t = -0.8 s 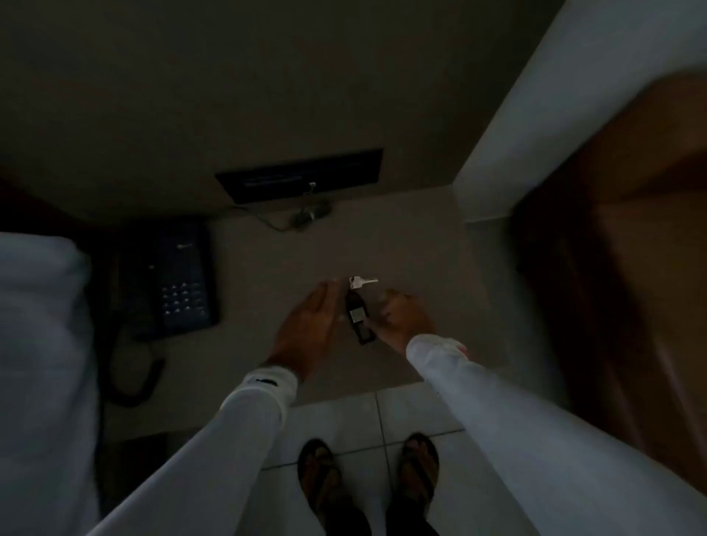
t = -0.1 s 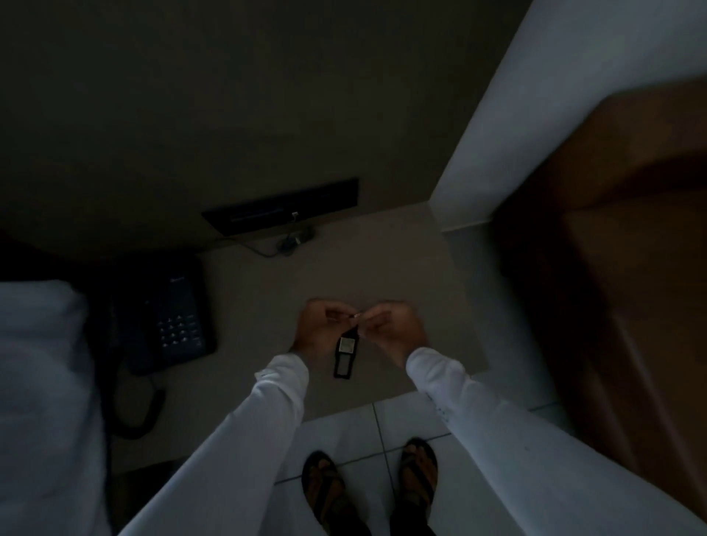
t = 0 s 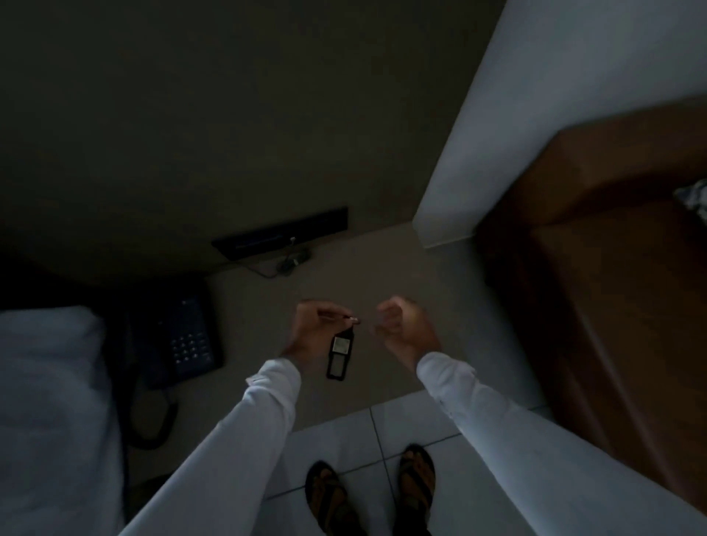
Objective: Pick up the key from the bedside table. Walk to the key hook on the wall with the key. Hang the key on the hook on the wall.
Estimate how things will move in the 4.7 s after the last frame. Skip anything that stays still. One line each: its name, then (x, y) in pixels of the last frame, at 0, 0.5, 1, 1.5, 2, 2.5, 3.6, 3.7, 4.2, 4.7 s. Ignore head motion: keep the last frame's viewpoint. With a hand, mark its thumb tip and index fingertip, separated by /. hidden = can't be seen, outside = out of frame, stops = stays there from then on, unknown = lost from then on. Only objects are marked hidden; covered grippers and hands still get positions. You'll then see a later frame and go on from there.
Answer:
key with black tag: (341, 345) outside hidden hidden hidden hidden hidden hidden hidden hidden
left hand: (349, 328)/(349, 321) outside unknown
right hand: (377, 336)/(374, 319) outside unknown

